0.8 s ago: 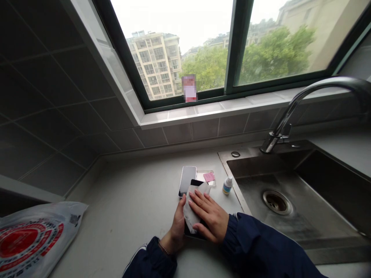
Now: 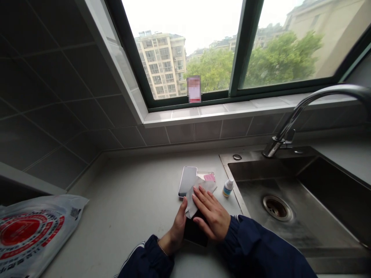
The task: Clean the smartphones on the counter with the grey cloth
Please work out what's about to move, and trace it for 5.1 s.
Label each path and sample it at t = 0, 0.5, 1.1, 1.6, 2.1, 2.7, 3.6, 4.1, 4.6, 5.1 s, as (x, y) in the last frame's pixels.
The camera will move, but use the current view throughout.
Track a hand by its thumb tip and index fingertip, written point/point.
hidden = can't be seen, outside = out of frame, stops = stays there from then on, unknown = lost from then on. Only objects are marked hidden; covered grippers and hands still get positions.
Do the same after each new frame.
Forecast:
smartphone with black screen and silver back: (198, 216) (195, 211) (196, 215) (195, 211) (195, 211) (195, 215) (199, 220) (198, 218) (195, 214) (191, 209)
light grey cloth: (199, 198) (193, 207) (196, 201) (192, 209) (192, 210) (194, 206) (196, 205) (199, 195) (196, 196) (191, 215)
left hand: (187, 197)/(199, 192) (183, 194)/(200, 194) (183, 195)/(198, 190) (182, 195)/(202, 197) (182, 196)/(200, 196) (182, 195)/(200, 196) (183, 197)/(202, 196) (182, 197)/(200, 194) (179, 196)/(198, 190) (174, 194)/(196, 189)
right hand: (197, 217)/(192, 196) (193, 232)/(186, 207) (196, 222)/(190, 199) (192, 239)/(184, 213) (194, 233)/(186, 211) (196, 229)/(187, 211) (194, 227)/(188, 207) (199, 214)/(193, 194) (201, 211)/(196, 192) (197, 234)/(188, 218)

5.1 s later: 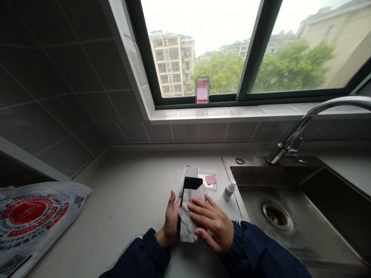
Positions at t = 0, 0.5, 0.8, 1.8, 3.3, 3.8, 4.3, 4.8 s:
smartphone with black screen and silver back: (191, 208) (191, 207) (188, 204) (194, 208) (190, 206) (194, 213) stops
light grey cloth: (191, 214) (190, 208) (188, 219) (193, 200) (188, 218) (198, 196) stops
left hand: (175, 191)/(197, 189) (176, 190)/(199, 188) (173, 189)/(198, 190) (178, 193)/(199, 191) (176, 189)/(202, 193) (182, 197)/(200, 195) (185, 199)/(202, 196) (184, 198)/(203, 196)
right hand: (196, 233)/(188, 216) (195, 228)/(187, 210) (190, 252)/(182, 235) (192, 228)/(188, 202) (189, 241)/(182, 219) (196, 218)/(192, 197) (201, 211)/(197, 191) (201, 210)/(197, 191)

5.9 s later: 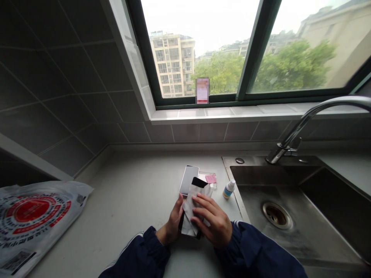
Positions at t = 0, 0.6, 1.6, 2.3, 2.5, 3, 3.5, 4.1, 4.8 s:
light grey cloth: (194, 208) (194, 203) (189, 215) (197, 202) (202, 195) (201, 196) (191, 207) (196, 204) (193, 208)
left hand: (183, 193)/(201, 192) (181, 192)/(200, 192) (180, 190)/(207, 202) (183, 197)/(201, 195) unknown
right hand: (196, 217)/(193, 212) (194, 222)/(188, 203) (190, 231)/(181, 213) (196, 217)/(192, 196) (200, 210)/(198, 190) (203, 205)/(203, 186) (190, 226)/(185, 203) (199, 217)/(193, 198) (197, 225)/(189, 211)

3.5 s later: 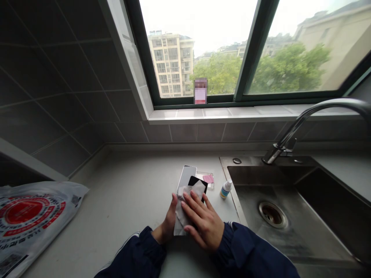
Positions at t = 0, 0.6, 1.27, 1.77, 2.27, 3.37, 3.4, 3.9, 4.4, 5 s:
smartphone with black screen and silver back: (192, 205) (188, 203) (187, 203) (184, 199) (190, 204) hidden hidden (191, 204) (193, 215) (196, 220)
light grey cloth: (188, 207) (193, 204) (190, 208) (184, 212) (187, 212) (197, 197) (197, 197) (190, 206) (199, 194) (197, 199)
left hand: (175, 193)/(197, 194) (176, 189)/(195, 186) (173, 188)/(196, 189) (169, 189)/(196, 199) (175, 197)/(199, 204) unknown
right hand: (187, 226)/(182, 203) (196, 217)/(190, 198) (194, 225)/(186, 211) (183, 242)/(174, 222) (182, 237)/(178, 211) (193, 216)/(192, 193) (192, 218)/(191, 194) (187, 228)/(181, 204) (195, 212)/(194, 191) (204, 208)/(200, 189)

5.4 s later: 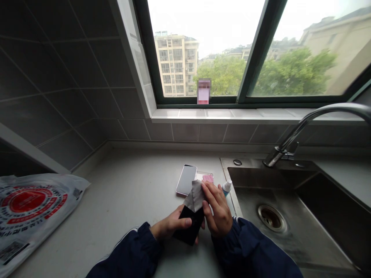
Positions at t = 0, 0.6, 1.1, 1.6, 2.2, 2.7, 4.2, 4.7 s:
smartphone with black screen and silver back: (194, 215) (190, 208) (187, 201) (185, 197) stops
light grey cloth: (197, 196) (195, 192) (191, 199) (187, 209) (183, 209) (186, 205) (185, 209) (185, 209)
left hand: (192, 222)/(202, 211) (186, 207)/(199, 199) (178, 190)/(196, 189) (174, 187)/(197, 192) (174, 188)/(198, 200) (172, 187)/(195, 190) (177, 190)/(196, 198) (178, 190)/(196, 198)
right hand: (207, 202)/(203, 185) (205, 204)/(206, 184) (197, 211)/(192, 194) (185, 224)/(183, 216) (179, 225)/(175, 212) (186, 220)/(180, 211) (189, 224)/(179, 216) (189, 225)/(178, 217)

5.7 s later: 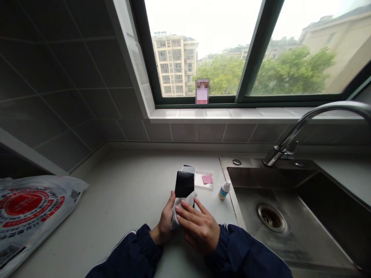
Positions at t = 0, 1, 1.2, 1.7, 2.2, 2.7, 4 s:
smartphone with black screen and silver back: (184, 198) (191, 209) (192, 214) (190, 211) (188, 203) (184, 199) (192, 182)
light grey cloth: (183, 210) (194, 195) (197, 194) (196, 192) (190, 192) (186, 201) (201, 199)
left hand: (178, 192)/(194, 202) (183, 199)/(195, 193) (186, 204)/(200, 204) (181, 198)/(202, 208) (180, 195)/(194, 191) (176, 191)/(190, 188) (178, 193)/(179, 178)
right hand: (186, 227)/(176, 217) (195, 209)/(195, 188) (199, 206)/(204, 185) (203, 204)/(207, 184) (198, 207)/(199, 189) (193, 212)/(190, 195) (201, 206)/(201, 190)

